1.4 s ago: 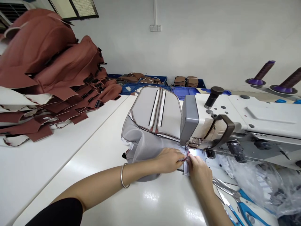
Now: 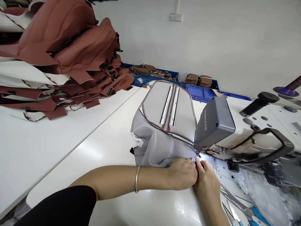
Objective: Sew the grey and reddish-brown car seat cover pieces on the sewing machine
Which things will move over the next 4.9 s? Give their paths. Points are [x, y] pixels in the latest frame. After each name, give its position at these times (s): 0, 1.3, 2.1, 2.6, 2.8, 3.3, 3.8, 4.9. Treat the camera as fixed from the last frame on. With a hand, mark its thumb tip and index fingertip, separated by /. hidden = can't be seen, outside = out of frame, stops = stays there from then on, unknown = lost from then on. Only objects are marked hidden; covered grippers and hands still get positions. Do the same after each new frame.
left hand: [192, 173]/[194, 169] [193, 180]/[200, 175] [195, 173]/[190, 172] [195, 178]/[193, 178] [195, 179]/[194, 179] [195, 171]/[196, 172] [194, 161]/[193, 160] [191, 168]/[192, 171]
right hand: [198, 169]/[196, 160] [199, 167]/[197, 165] [199, 165]/[197, 164] [201, 167]/[198, 166] [200, 167]/[197, 172] [199, 165]/[196, 158] [203, 164]/[199, 163] [204, 171]/[196, 168]

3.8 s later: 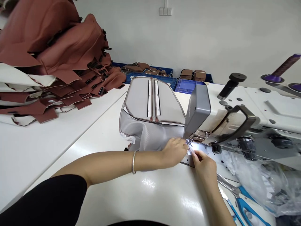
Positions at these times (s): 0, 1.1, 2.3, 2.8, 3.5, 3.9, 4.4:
grey and reddish-brown seat cover: [151, 119] [151, 121] [150, 118] [151, 119] [151, 122] [140, 131] [140, 142]
white fabric label: [190, 151] hidden [192, 147] [191, 147] [187, 147] [173, 159] [175, 171]
left hand: [184, 151]/[184, 150] [182, 157]/[183, 160] [185, 149]/[185, 149] [185, 152]/[184, 151] [185, 148]/[184, 149] [157, 169]/[163, 168] [160, 193]/[168, 186]
right hand: [193, 152]/[191, 153] [195, 158]/[187, 157] [201, 151]/[197, 148] [202, 152]/[197, 148] [190, 156]/[188, 152] [176, 172]/[176, 170] [171, 190]/[173, 184]

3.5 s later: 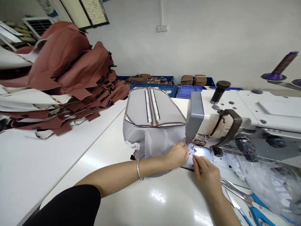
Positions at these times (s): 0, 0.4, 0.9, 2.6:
grey and reddish-brown seat cover: [154, 128] [144, 138] [144, 148] [74, 64]
white fabric label: [190, 151] [176, 164] [178, 176] hidden
left hand: [188, 152]/[188, 154] [161, 175]/[167, 173] [165, 198]/[172, 191] unknown
right hand: [194, 160]/[192, 156] [180, 177]/[180, 175] [175, 195]/[177, 189] [118, 157]/[126, 153]

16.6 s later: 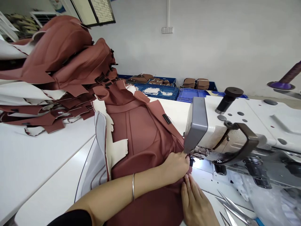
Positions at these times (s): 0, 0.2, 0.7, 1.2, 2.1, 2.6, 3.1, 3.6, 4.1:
left hand: [185, 165]/[185, 164] [186, 164]/[186, 163] [186, 171]/[184, 168] [188, 168]/[189, 167] [190, 171]/[185, 168] [190, 168]/[188, 166] [189, 159]/[185, 159] [189, 172]/[190, 172] [191, 174]/[189, 171]
right hand: [188, 198]/[182, 184] [188, 197]/[182, 184] [188, 188]/[185, 175] [186, 199]/[181, 184] [186, 203]/[182, 188] [187, 201]/[182, 187] [189, 190]/[184, 178] [200, 180]/[195, 170] [194, 198]/[187, 184]

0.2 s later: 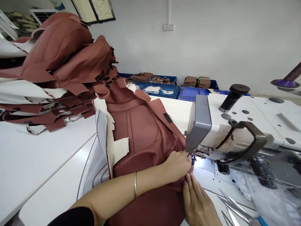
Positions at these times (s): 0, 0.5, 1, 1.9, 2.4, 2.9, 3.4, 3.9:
left hand: [187, 163]/[187, 162] [187, 170]/[185, 167] [189, 167]/[191, 166] [191, 170]/[186, 167] [191, 167]/[189, 165] [190, 158]/[186, 158] [190, 171]/[191, 171] [193, 173]/[190, 170]
right hand: [190, 196]/[183, 182] [190, 187]/[186, 174] [187, 198]/[183, 183] [188, 201]/[183, 187] [188, 199]/[183, 186] [190, 189]/[186, 176] [202, 179]/[196, 169] [195, 197]/[189, 182]

